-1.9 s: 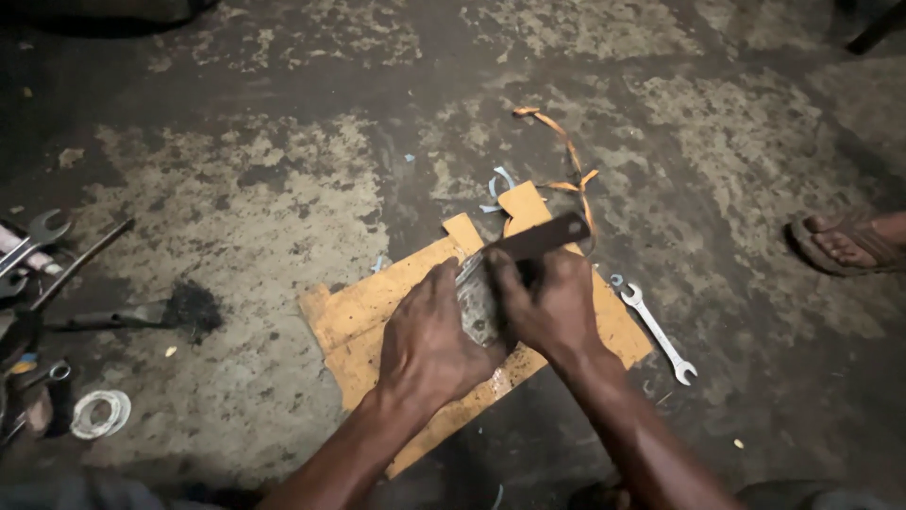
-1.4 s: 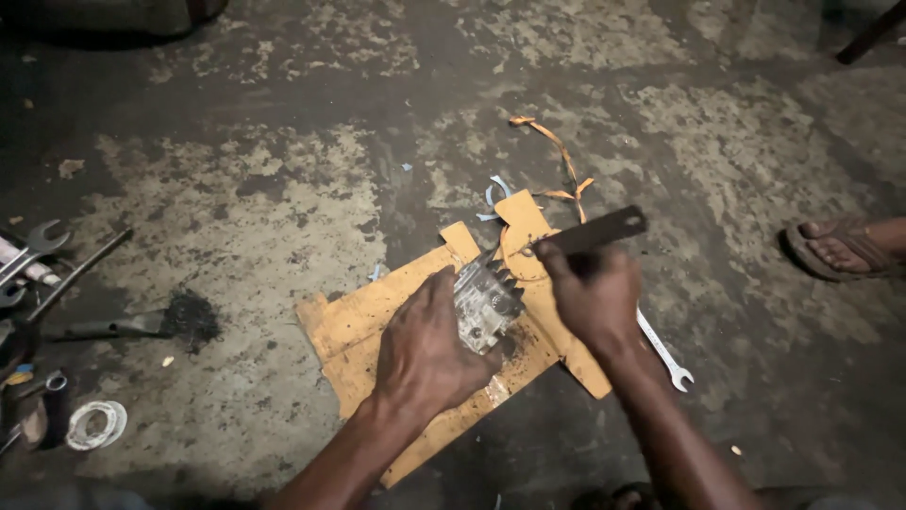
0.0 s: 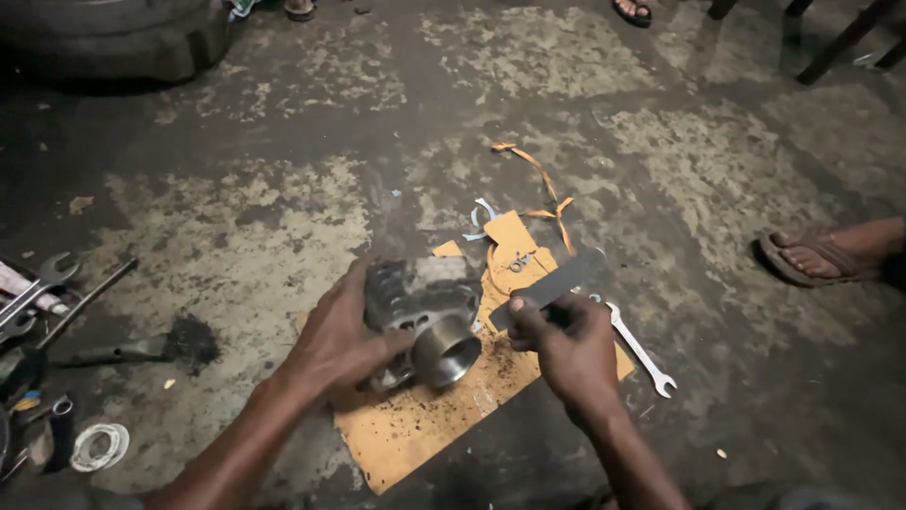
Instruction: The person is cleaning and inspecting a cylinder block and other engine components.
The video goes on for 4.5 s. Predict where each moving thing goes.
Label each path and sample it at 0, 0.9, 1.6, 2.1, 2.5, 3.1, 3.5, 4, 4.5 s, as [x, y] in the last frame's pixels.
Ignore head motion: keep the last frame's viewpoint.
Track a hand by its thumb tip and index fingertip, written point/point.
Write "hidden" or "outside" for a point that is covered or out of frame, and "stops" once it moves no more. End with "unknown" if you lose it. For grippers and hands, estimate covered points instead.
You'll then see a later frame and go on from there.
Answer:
finned metal cylinder block: [422, 323] [422, 307] [432, 304] [433, 306] [431, 313] [436, 310] [424, 312] [432, 320] [423, 322]
flat metal scraper blade: [549, 289] [450, 292] [482, 265] [538, 260] [520, 267] [585, 263] [516, 303] [494, 318] [480, 329]
left hand: [420, 343]/[376, 247] [422, 331]/[376, 272] [449, 325]/[383, 262] [445, 325]/[378, 262] [444, 332]/[389, 264] [442, 334]/[403, 263] [422, 335]/[373, 251] [441, 337]/[391, 245] [424, 265]/[402, 261]
right hand: [515, 303]/[515, 308] [444, 313]/[454, 310] [471, 289]/[484, 288] [516, 261]/[512, 254] [509, 262]/[522, 237] [593, 259]/[592, 271] [550, 290]/[530, 277] [487, 334]/[490, 315] [475, 346]/[475, 330]

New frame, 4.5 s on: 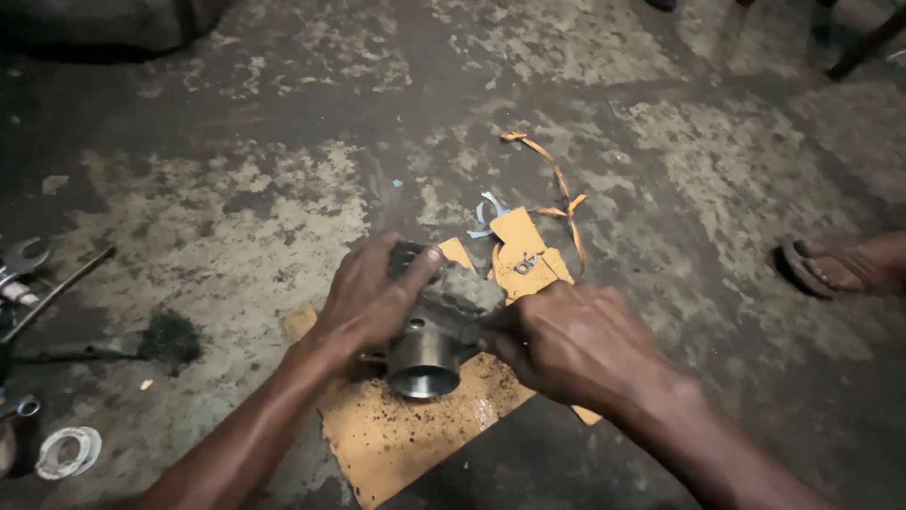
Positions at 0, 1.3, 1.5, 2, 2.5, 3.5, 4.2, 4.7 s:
flat metal scraper blade: [495, 329] [458, 335] [455, 338] [455, 337] [442, 330] [480, 334] [454, 339] [438, 326]
left hand: [435, 258]/[410, 253] [417, 260]/[405, 274] [418, 267]/[406, 270] [419, 264]/[400, 242] [416, 260]/[405, 258] [414, 262]/[409, 263] [418, 269]/[404, 253] [412, 260]/[407, 265]
right hand: [491, 347]/[489, 329] [470, 357]/[470, 331] [469, 358]/[467, 335] [467, 358]/[471, 337] [443, 354]/[446, 330] [469, 350]/[488, 334] [433, 342]/[442, 335] [441, 344]/[432, 317]

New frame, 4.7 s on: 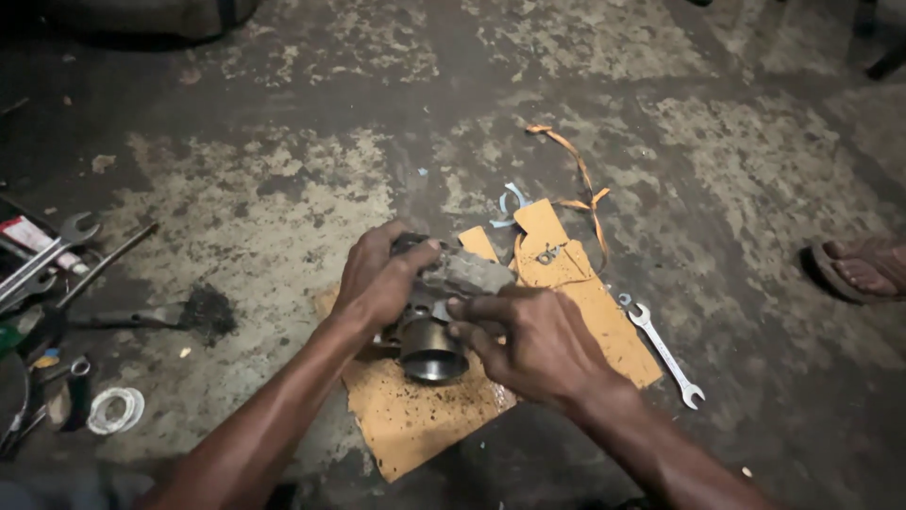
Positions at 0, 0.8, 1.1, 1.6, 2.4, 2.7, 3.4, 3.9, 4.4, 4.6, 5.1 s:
finned metal cylinder block: [443, 300] [448, 301] [457, 310] [462, 305] [464, 303] [458, 304] [467, 306] [455, 304] [444, 310] [444, 308] [439, 301]
flat metal scraper blade: [459, 315] [498, 301] [503, 304] [511, 309] [541, 297] [523, 300] [528, 309] [552, 330] [513, 335] [509, 333] [567, 314]
left hand: [435, 248]/[429, 254] [432, 242]/[421, 246] [459, 254]/[432, 236] [456, 247]/[438, 236] [448, 245]/[431, 243] [446, 247]/[422, 232] [463, 251]/[447, 243] [447, 256]/[440, 245] [441, 267]/[432, 249] [431, 262]/[420, 252] [406, 248]/[407, 249]
right hand: [461, 333]/[453, 305] [515, 311]/[518, 307] [545, 309]/[536, 303] [523, 330]/[513, 313] [528, 301]/[533, 292] [514, 315]/[526, 301] [515, 314]/[524, 295] [547, 339]/[539, 315] [491, 353]/[503, 343] [485, 335]/[498, 341] [539, 319]/[548, 283]

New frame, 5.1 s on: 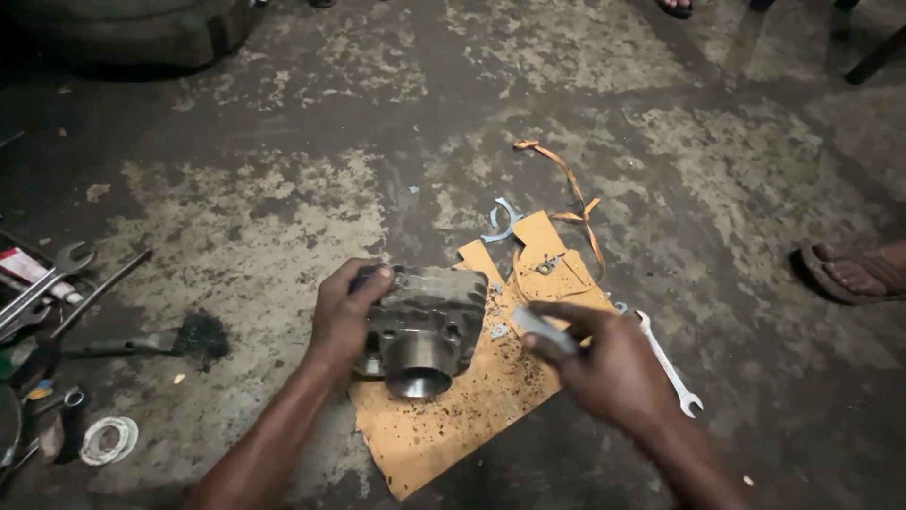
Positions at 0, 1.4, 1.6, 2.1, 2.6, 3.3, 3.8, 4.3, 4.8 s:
finned metal cylinder block: [422, 323] [441, 358] [435, 363] [446, 355] [440, 360] [428, 371] [433, 359] stops
flat metal scraper blade: [546, 331] [550, 357] [516, 373] [507, 350] [490, 323] [499, 360] [495, 361] [483, 328] [480, 332]
torn yellow cardboard sheet: [488, 368] [488, 368] [488, 368] [488, 368] [488, 368] [499, 393] stops
left hand: [387, 273]/[389, 273] [402, 330]/[405, 377] [399, 334]/[381, 311] [464, 305]/[412, 285] [463, 309]/[410, 281] [466, 365]/[482, 291] [467, 310]/[446, 300] [468, 317]/[452, 312] [454, 317]/[446, 306]
right hand: [518, 338]/[527, 302] [548, 375]/[542, 357] [511, 395]/[508, 368] [510, 386]/[498, 340] [502, 336]/[486, 327] [496, 376]/[494, 357] [495, 380]/[485, 365] [489, 373]/[479, 326] [488, 361]/[474, 338]

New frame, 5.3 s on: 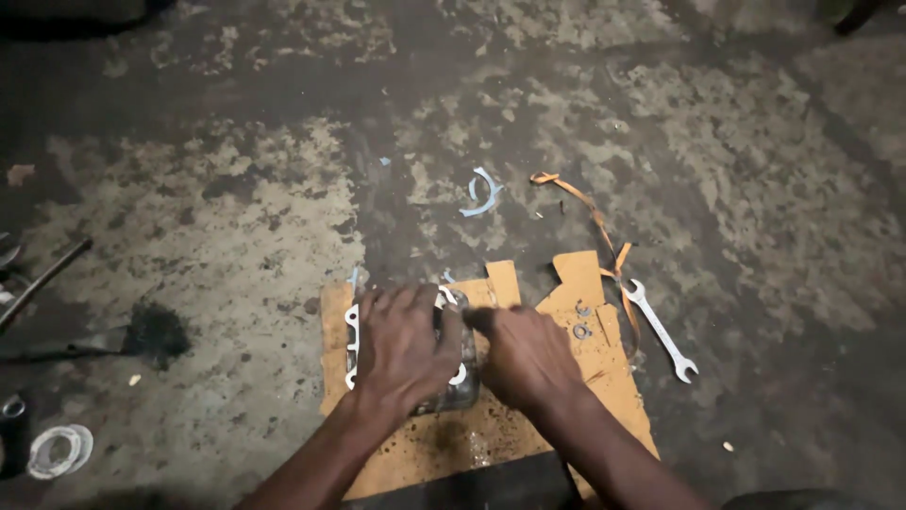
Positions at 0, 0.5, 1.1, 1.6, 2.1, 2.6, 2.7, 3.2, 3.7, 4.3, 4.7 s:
finned metal cylinder block: [413, 350] [412, 376] [407, 373] [407, 367] [409, 368] [410, 365] [407, 367] [408, 371] [410, 363] [416, 367] [415, 369]
flat metal scraper blade: [474, 317] [507, 314] [484, 385] [480, 387] [488, 390] [528, 371] [494, 378] [481, 383] [503, 379] [505, 402] [493, 410]
left hand: [450, 310]/[429, 283] [407, 390]/[454, 334] [453, 327]/[394, 263] [447, 328]/[396, 272] [451, 332]/[387, 267] [451, 328]/[393, 274] [449, 330]/[386, 271] [450, 333]/[389, 264] [453, 331]/[396, 266] [459, 334]/[408, 274] [463, 340]/[410, 268]
right hand: [497, 359]/[465, 315] [508, 343]/[485, 300] [503, 421]/[478, 373] [488, 403]/[481, 397] [471, 407]/[483, 379] [514, 369]/[517, 353] [502, 398]/[490, 373] [492, 395]/[479, 384] [487, 378]/[485, 355] [497, 412]/[484, 383] [480, 407]/[477, 383]

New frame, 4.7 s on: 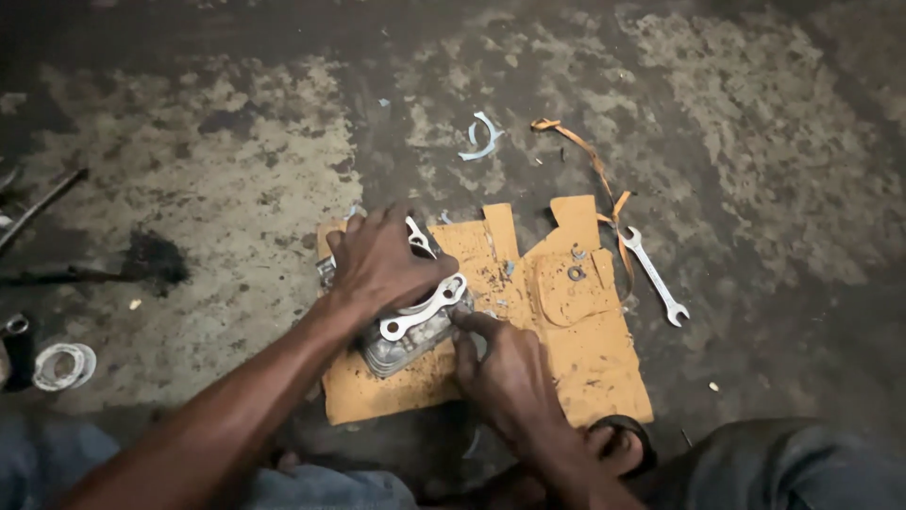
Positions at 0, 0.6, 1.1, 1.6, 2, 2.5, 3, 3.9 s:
flat metal scraper blade: [474, 340] [497, 318] [472, 342] [480, 333] [479, 332] [499, 304] [463, 327] [502, 294]
left hand: [449, 276]/[401, 206] [450, 263]/[392, 201] [449, 266]/[392, 202] [448, 262]/[386, 207] [450, 267]/[392, 199] [450, 266]/[387, 208] [456, 262]/[385, 194] [458, 271]/[386, 207]
right hand: [461, 335]/[460, 316] [479, 317]/[478, 305] [451, 337]/[449, 318] [456, 326]/[461, 314] [454, 320]/[459, 306] [476, 291]/[478, 279] [455, 332]/[473, 320] [501, 302]/[503, 315]

